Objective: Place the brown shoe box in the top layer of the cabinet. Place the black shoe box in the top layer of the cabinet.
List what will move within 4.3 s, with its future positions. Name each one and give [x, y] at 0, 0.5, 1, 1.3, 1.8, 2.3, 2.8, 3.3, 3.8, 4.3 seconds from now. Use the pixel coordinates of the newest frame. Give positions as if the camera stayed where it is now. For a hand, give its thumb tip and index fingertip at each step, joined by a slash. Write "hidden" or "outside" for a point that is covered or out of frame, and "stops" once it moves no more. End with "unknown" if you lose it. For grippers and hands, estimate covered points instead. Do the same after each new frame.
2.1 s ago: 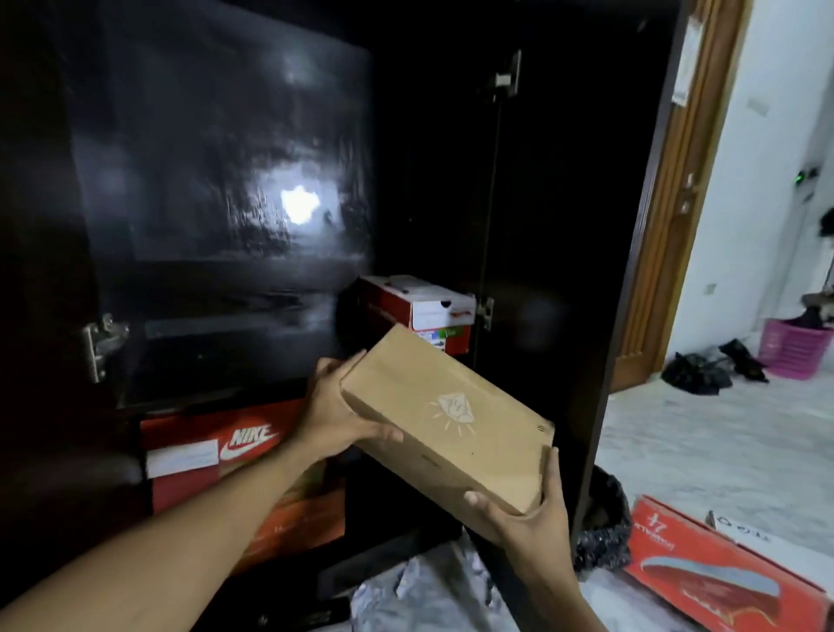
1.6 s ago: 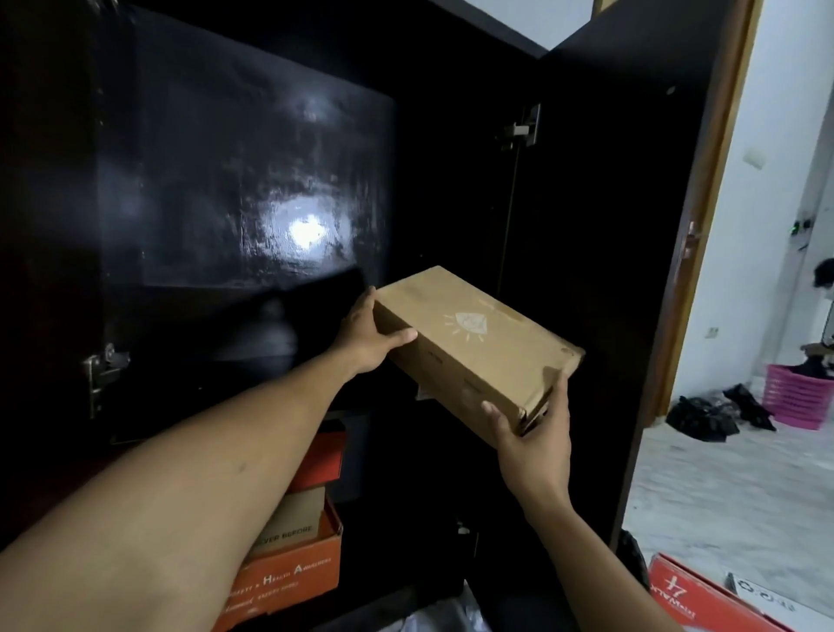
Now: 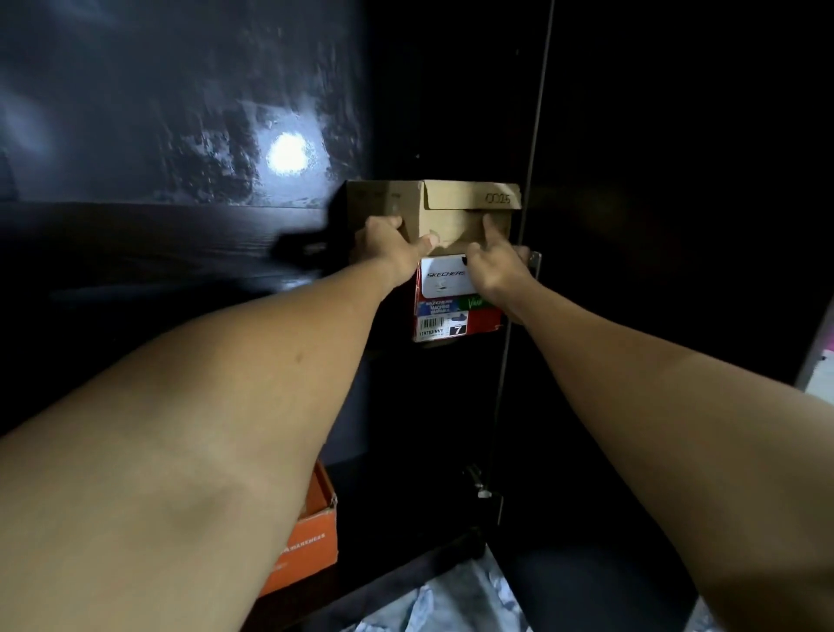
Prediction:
black and white Skechers GoWalk shoe box: outside outside outside outside outside outside outside [487, 130] [545, 40] [483, 68]
left hand: [434, 235]/[395, 220] [312, 467]/[302, 453] outside outside outside outside outside [343, 320]/[261, 202] [423, 99]/[367, 55] [487, 119]/[418, 110]
right hand: [472, 244]/[489, 214] [432, 446]/[461, 407] outside outside outside outside outside [562, 369]/[689, 226] [570, 163]/[662, 119] [529, 141]/[544, 92]

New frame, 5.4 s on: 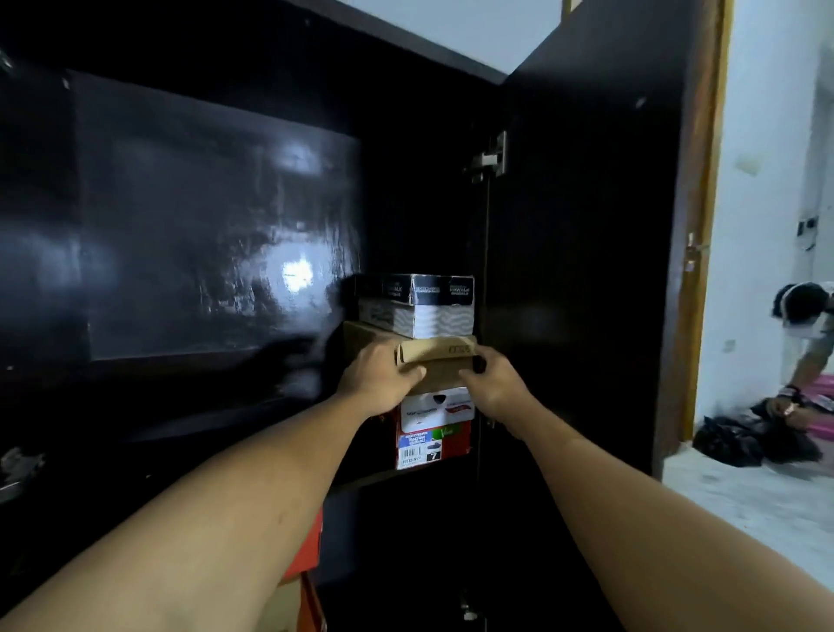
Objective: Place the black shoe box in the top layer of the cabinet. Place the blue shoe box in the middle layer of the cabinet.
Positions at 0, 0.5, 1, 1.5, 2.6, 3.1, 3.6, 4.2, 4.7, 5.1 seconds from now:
brown cardboard shoe box: [425, 360] [405, 360] stops
left hand: [424, 367]/[406, 341] outside/[430, 539] outside unknown
right hand: [465, 375]/[462, 357] [611, 631]/[618, 551] unknown

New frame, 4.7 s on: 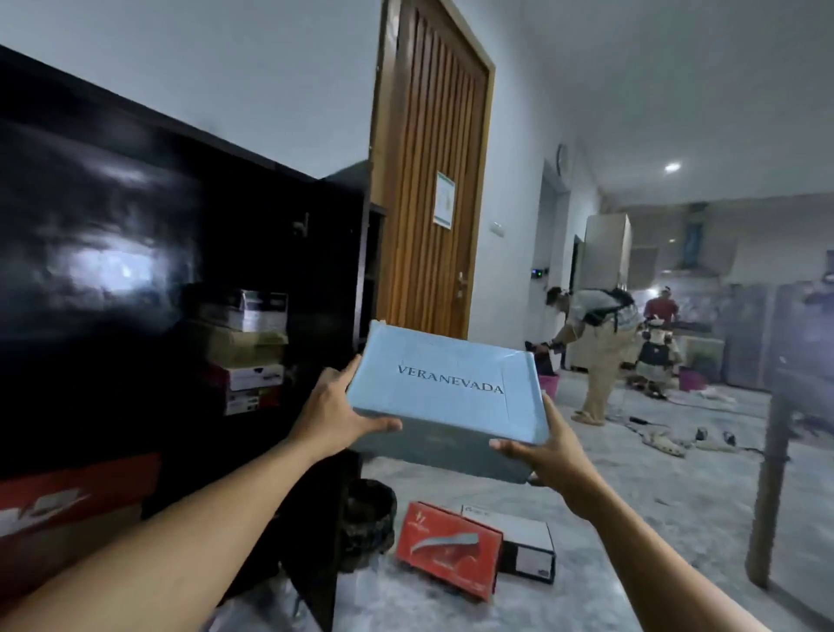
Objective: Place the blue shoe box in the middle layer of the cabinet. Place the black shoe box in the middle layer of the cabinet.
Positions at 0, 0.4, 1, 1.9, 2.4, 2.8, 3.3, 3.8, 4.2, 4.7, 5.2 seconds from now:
light blue Veranevada shoe box: [448, 399] [314, 340] [137, 408] [66, 398] [49, 391] [48, 391] [113, 398] stops
left hand: [403, 427]/[363, 351] [252, 376]/[227, 307] [92, 432]/[37, 403] [40, 434]/outside [25, 419]/outside [29, 429]/outside [127, 461]/[90, 423] [315, 545]/[288, 500] [420, 558]/[390, 526] [526, 607]/[498, 554] outside
right hand: [492, 445]/[516, 390] [355, 383]/[382, 328] [189, 408]/[228, 390] [117, 409]/[148, 380] [87, 410]/[134, 366] [100, 411]/[137, 371] [193, 450]/[214, 415] [374, 499]/[401, 477] [499, 551]/[527, 530] [619, 603]/[665, 592] outside

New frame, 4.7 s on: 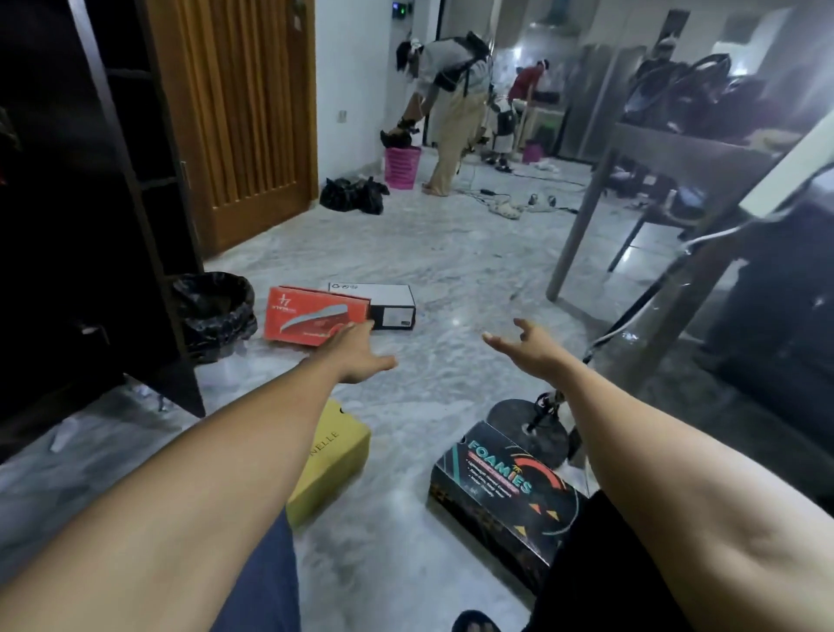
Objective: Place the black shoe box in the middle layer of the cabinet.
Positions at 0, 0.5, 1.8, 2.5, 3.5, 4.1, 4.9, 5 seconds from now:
black Foamies shoe box with colorful patterns: [506, 495] [526, 461] [422, 461] [366, 394] outside outside outside outside
left hand: [400, 357]/[371, 320] [466, 460]/[449, 413] [381, 525]/[337, 459] [330, 443]/[279, 378] outside outside outside outside
right hand: [481, 336]/[515, 321] [534, 460]/[582, 473] [447, 531]/[470, 476] [406, 439]/[442, 383] outside outside outside outside

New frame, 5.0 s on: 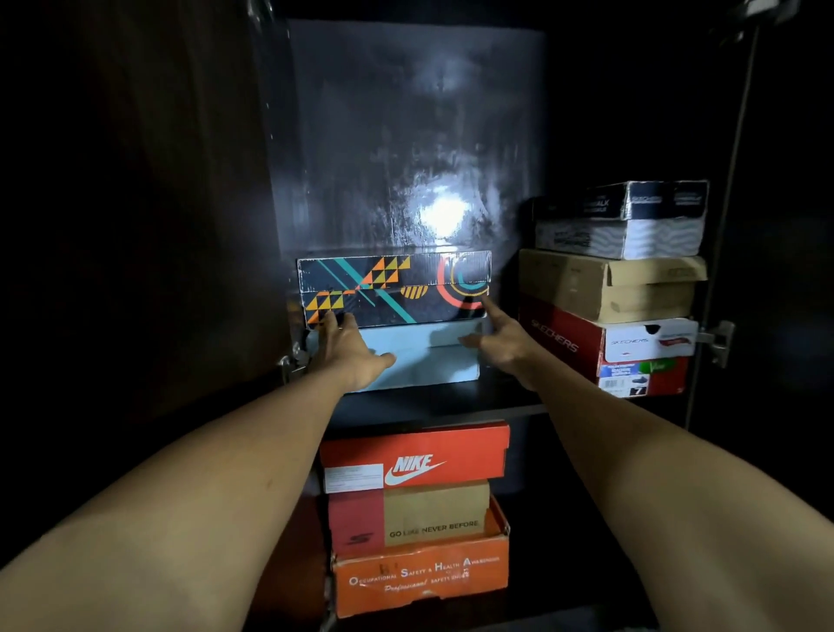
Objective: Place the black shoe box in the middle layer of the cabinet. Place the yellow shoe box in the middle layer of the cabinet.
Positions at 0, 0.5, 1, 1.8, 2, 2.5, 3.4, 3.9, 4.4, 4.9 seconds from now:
yellow Lace Lynelle shoe box: outside outside outside outside outside outside outside hidden [751, 197] [497, 171]
left hand: [395, 352]/[346, 310] [430, 432]/[387, 373] outside unknown
right hand: [466, 344]/[476, 300] [542, 417]/[571, 356] outside unknown

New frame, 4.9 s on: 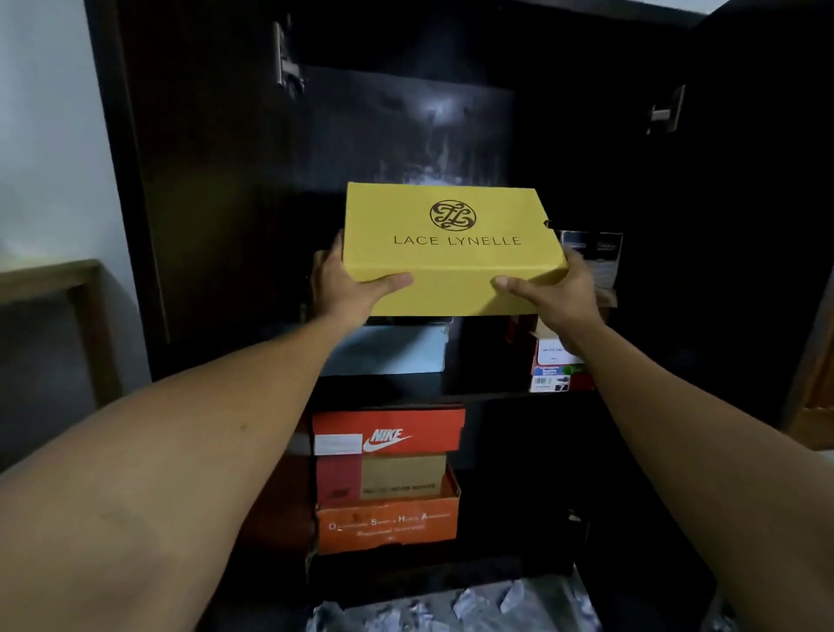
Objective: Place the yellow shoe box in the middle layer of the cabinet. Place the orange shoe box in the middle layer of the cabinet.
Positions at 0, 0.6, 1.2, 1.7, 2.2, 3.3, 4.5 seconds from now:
yellow Lace Lynelle shoe box: [450, 249] [406, 250] [385, 246] [382, 240] [382, 240] hidden hidden
left hand: [415, 275]/[361, 236] [360, 254]/[316, 216] [366, 290]/[336, 252] [393, 312]/[365, 275] [559, 406]/[515, 355] outside outside
right hand: [496, 282]/[541, 252] [453, 256]/[475, 250] [430, 281]/[444, 251] [439, 300]/[449, 284] [666, 417]/[681, 367] outside outside

